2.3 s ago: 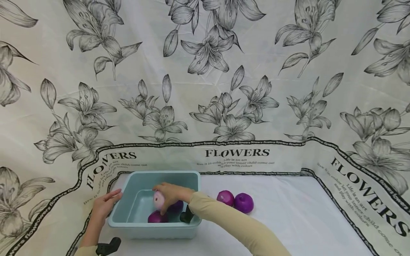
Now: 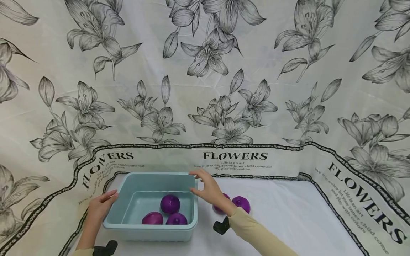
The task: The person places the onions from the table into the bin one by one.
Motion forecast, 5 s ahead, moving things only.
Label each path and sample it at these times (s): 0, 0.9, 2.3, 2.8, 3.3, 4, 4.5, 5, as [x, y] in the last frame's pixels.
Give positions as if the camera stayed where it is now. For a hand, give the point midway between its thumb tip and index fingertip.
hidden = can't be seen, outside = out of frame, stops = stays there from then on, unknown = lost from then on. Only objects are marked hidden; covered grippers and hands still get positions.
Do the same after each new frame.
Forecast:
right hand: [196, 181] [222, 193] [248, 203] [245, 203] [242, 202] [242, 204] [242, 204] [245, 200]

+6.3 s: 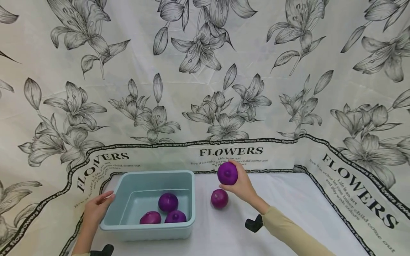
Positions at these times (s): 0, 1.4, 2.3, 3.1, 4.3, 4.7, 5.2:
dark purple onion: [227, 174] [175, 175] [157, 186] [153, 202] [161, 208] stops
right hand: [230, 172] [179, 176] [162, 187] [160, 204] [155, 198] [162, 193] [174, 185]

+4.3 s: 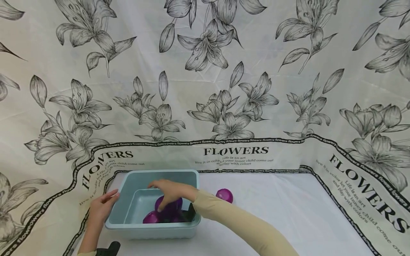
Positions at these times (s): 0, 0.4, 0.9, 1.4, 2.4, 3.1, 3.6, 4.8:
right hand: [160, 197] [166, 193] [179, 184] [196, 180] [224, 181] [223, 189] [223, 191] [225, 201]

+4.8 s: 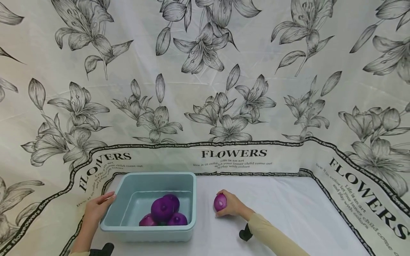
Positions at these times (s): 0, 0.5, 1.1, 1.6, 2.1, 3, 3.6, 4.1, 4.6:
magenta onion with pale patch: [220, 203] [221, 204] [220, 203] [218, 198] [217, 189] [197, 176] [176, 184] [176, 196] [176, 199]
right hand: [223, 204] [224, 205] [223, 205] [221, 198] [220, 189] [199, 176] [178, 185] [180, 198] [181, 199]

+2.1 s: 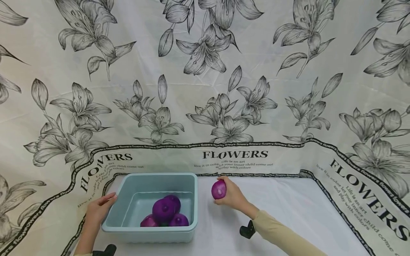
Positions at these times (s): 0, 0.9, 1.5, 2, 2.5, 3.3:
magenta onion with pale patch: [219, 190] [199, 177] [178, 184] [178, 196] [178, 199] [177, 205]
right hand: [222, 189] [201, 176] [180, 186] [181, 198] [183, 200] [182, 201]

